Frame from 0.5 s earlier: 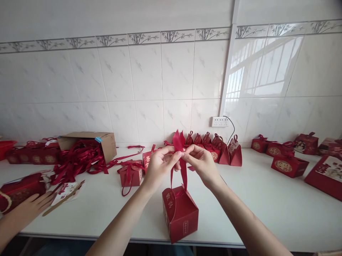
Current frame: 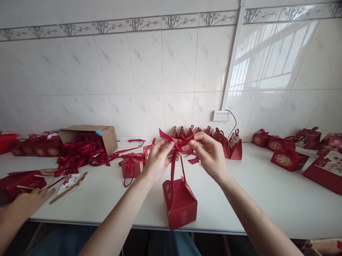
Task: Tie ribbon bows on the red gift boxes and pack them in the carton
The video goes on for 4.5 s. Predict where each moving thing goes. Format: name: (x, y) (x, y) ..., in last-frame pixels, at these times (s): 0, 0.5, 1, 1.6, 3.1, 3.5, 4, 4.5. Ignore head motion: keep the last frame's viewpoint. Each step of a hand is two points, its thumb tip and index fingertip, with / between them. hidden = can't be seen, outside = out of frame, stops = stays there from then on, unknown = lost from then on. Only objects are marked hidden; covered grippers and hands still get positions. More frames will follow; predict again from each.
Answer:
red satin ribbon: (176, 146) (180, 159) (181, 169) (178, 160) (181, 189) stops
left hand: (177, 141)/(177, 143) (183, 153)/(184, 155) (177, 166)/(182, 166) (160, 159)/(160, 165) (139, 205)/(133, 207) (155, 195)/(151, 197) (169, 200)/(165, 211) (168, 195)/(159, 206)
right hand: (189, 140)/(188, 143) (175, 167)/(177, 158) (181, 165)/(179, 160) (194, 149)/(199, 147) (225, 184)/(231, 181) (200, 179)/(200, 185) (192, 184)/(201, 197) (193, 184)/(195, 195)

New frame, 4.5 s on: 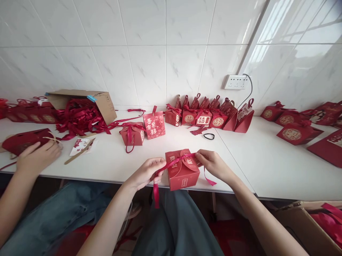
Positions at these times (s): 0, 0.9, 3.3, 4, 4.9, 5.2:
red satin ribbon: (180, 159) (181, 161) (185, 166) (179, 163) (178, 156) (179, 155)
left hand: (168, 162)/(160, 171) (165, 165)/(156, 174) (166, 166)/(162, 177) (163, 160)/(157, 169) (168, 163)/(170, 163) (173, 155)/(174, 159)
right hand: (194, 153)/(195, 163) (201, 156)/(203, 168) (196, 167)/(196, 173) (202, 164)/(205, 172) (183, 153)/(178, 155) (183, 152)/(182, 147)

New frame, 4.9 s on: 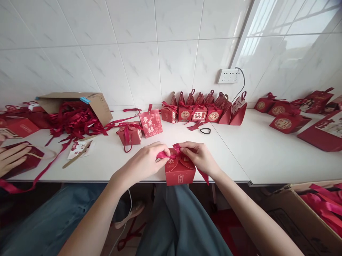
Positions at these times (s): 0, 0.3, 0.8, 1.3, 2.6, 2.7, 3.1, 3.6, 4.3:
left hand: (166, 158)/(168, 159) (170, 150)/(172, 154) (163, 152)/(160, 156) (175, 146)/(180, 152) (180, 155)/(179, 154) (179, 155)/(179, 154) (178, 153)/(175, 154) (179, 151)/(177, 153) (179, 150)/(177, 154)
right hand: (180, 148)/(176, 150) (179, 147)/(179, 142) (179, 148)/(177, 145) (178, 149)/(176, 144) (183, 150)/(185, 151) (182, 151)/(184, 152) (186, 149)/(185, 152) (187, 151)/(186, 154) (189, 152)/(188, 157)

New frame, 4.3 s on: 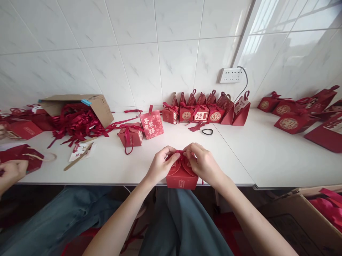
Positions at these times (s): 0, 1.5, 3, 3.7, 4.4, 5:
red satin ribbon: (181, 154) (176, 159) (176, 159) (178, 160) stops
left hand: (180, 153)/(179, 156) (167, 157)/(166, 162) (166, 157)/(163, 167) (168, 160)/(165, 167) (167, 161)/(171, 162) (167, 161)/(176, 163)
right hand: (191, 154)/(190, 160) (193, 159)/(187, 161) (189, 155)/(197, 165) unknown

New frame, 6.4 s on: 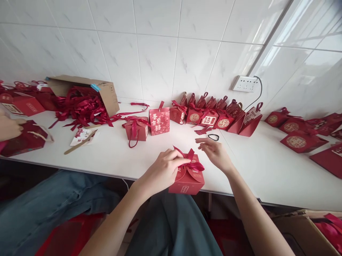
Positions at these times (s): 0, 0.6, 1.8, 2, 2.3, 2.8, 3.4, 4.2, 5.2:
red gift box with rounded top flaps: (187, 176) (185, 174) (186, 175) (186, 174) (187, 170) (188, 171) (187, 168) (194, 172) (200, 177)
red satin ribbon: (188, 163) (187, 160) (188, 161) (188, 161) (188, 161) (191, 161) (189, 161) (203, 174) (218, 180)
left hand: (176, 164)/(193, 163) (176, 159)/(167, 170) (163, 154)/(166, 163) (163, 152)/(168, 152) (140, 153)/(148, 158) (176, 168)/(167, 182) (182, 193)/(178, 204) (190, 178)/(190, 180) (216, 202)/(226, 209)
right hand: (198, 145)/(194, 148) (196, 161)/(209, 175) (204, 171)/(208, 177) (198, 182)/(209, 179) (219, 161)/(220, 167) (191, 188)/(204, 151) (190, 185)/(208, 152) (195, 192)/(227, 155) (204, 195)/(239, 161)

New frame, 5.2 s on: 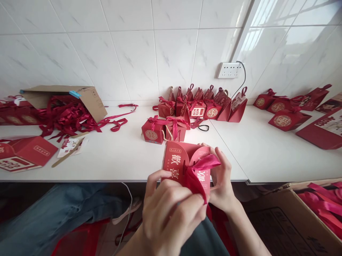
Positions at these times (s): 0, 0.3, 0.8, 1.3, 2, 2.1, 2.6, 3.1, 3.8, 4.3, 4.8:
red gift box with rounded top flaps: (187, 169) (188, 168) (178, 167) (180, 162) (181, 163) (180, 164) (180, 165) (181, 165) (179, 166) (178, 166) (180, 160)
red satin ribbon: (192, 171) (189, 168) (178, 157) (178, 157) (178, 159) (178, 159) (179, 159) (179, 159) (177, 157) stops
left hand: (194, 192)/(200, 197) (164, 157)/(161, 163) (166, 156)/(166, 151) (170, 155)/(175, 153) (179, 156)/(178, 157) (179, 156)/(178, 158) (179, 156)/(177, 158) (180, 156)/(178, 158) (166, 152)/(158, 163) (162, 154)/(157, 166) (168, 152)/(163, 160)
right hand: (189, 186)/(217, 149) (191, 185)/(219, 148) (191, 183)/(205, 146) (169, 180)/(163, 176) (172, 189)/(169, 188) (185, 188)/(182, 181) (192, 171)/(199, 177) (203, 180)/(198, 181) (188, 148)/(197, 158) (196, 150)/(199, 160) (170, 179)/(163, 175)

